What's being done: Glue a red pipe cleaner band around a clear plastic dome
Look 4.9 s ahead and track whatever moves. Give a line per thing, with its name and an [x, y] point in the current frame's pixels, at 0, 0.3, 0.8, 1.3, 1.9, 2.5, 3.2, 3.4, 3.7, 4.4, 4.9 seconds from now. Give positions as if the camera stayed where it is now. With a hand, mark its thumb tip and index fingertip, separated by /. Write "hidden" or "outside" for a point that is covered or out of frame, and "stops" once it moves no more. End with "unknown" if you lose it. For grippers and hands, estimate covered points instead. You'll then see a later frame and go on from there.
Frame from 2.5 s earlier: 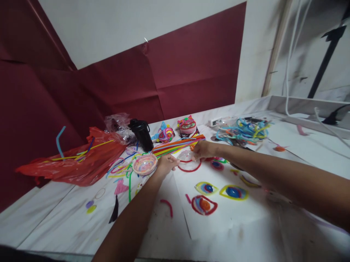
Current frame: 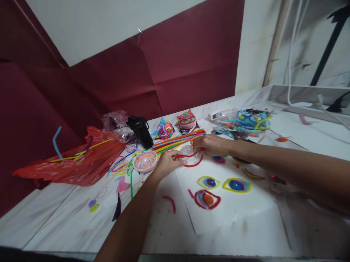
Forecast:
left hand: [186, 162]/[184, 159] [186, 158]/[187, 155] [185, 158]/[191, 159] [186, 157]/[188, 159] [180, 157]/[186, 158] [182, 158]/[186, 158] [183, 159]/[186, 158] [183, 159]/[186, 158] [183, 158]/[186, 158] [183, 159]/[191, 157] [184, 159]/[191, 156]
right hand: [200, 151]/[197, 155] [199, 152]/[196, 155] [197, 155]/[193, 158] [197, 156]/[194, 160] [196, 156]/[194, 160] [198, 152]/[192, 157] [196, 152]/[191, 159] [195, 152]/[191, 158] [196, 152]/[192, 158] [198, 152]/[192, 156] [204, 148]/[198, 148]

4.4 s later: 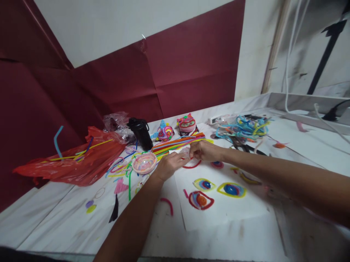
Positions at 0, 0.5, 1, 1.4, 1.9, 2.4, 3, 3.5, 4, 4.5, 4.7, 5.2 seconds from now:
clear plastic dome: [188, 156] [190, 155] [190, 154] [189, 153] [187, 151] [186, 147] [205, 145] [220, 147] [225, 137] [219, 138] [215, 137] [212, 139]
red pipe cleaner band: [191, 167] [193, 166] [193, 165] [192, 163] [189, 161] [188, 156] [207, 158] [223, 164] [229, 154] [220, 151] [213, 149] [211, 149]
left hand: [182, 162]/[190, 160] [183, 162]/[190, 159] [183, 161]/[190, 159] [181, 160]/[189, 158] [179, 159]/[186, 156] [177, 155]/[184, 150] [196, 151]/[192, 149] [217, 155]/[208, 145] [235, 149]/[226, 141] [243, 149]/[232, 142] [233, 146]/[225, 144] [223, 145]/[217, 144]
right hand: [197, 156]/[191, 159] [203, 152]/[198, 151] [194, 154]/[195, 152] [191, 148]/[192, 147] [191, 139]/[190, 140] [190, 142]/[192, 138] [219, 140]/[219, 129] [238, 143]/[236, 130] [241, 140]/[242, 127] [235, 142]/[237, 136] [231, 144]/[229, 138] [230, 147]/[228, 142]

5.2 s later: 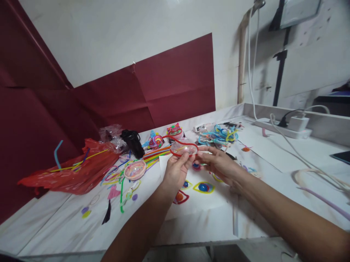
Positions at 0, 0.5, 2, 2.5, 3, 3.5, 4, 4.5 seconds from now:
clear plastic dome: [184, 148] [187, 147] [176, 158] [176, 159] [179, 159] stops
red pipe cleaner band: [183, 156] [187, 156] [176, 164] [178, 167] [181, 169] stops
white hot glue gun: [249, 171] [249, 171] [249, 171] [244, 174] [237, 178] [217, 172] [203, 187] [205, 187]
left hand: [189, 153]/[187, 152] [191, 154]/[189, 149] [174, 160]/[174, 159] [174, 161]/[174, 161] [176, 162]/[176, 163] stops
right hand: [197, 154]/[198, 150] [200, 150]/[203, 145] [259, 202]/[252, 196] unknown

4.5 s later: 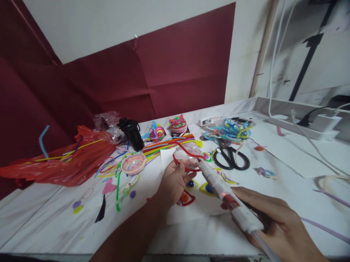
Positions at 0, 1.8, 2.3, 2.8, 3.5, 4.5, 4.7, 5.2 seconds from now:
white hot glue gun: [229, 198] [220, 196] [216, 195] [214, 195] [240, 215] [263, 172] [266, 168] [266, 168]
right hand: [242, 210]/[222, 194] [239, 211]/[217, 195] [234, 209]/[211, 192] [237, 210]/[209, 193] [265, 231]/[248, 203] [258, 176]/[249, 171] [213, 162]/[210, 163] [195, 157]/[196, 158]

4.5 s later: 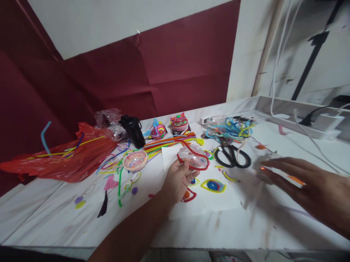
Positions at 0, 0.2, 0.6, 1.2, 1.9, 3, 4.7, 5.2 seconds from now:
clear plastic dome: [192, 156] [192, 156] [191, 156] [191, 156] [191, 155] [190, 157] [171, 153] [179, 152]
red pipe cleaner band: [194, 168] [193, 169] [193, 169] [193, 170] [191, 169] [186, 173] [171, 163] [180, 164]
left hand: [189, 160]/[188, 161] [191, 161]/[189, 161] [191, 161]/[190, 160] [192, 164]/[192, 162] [193, 164]/[190, 163] [187, 160]/[187, 157] [164, 149]/[164, 144] [172, 151]/[170, 146]
right hand: [260, 172]/[251, 168] [216, 159]/[213, 160] [198, 154]/[199, 155] [198, 158]/[199, 156] [198, 158]/[188, 144] [190, 167]/[191, 146] unknown

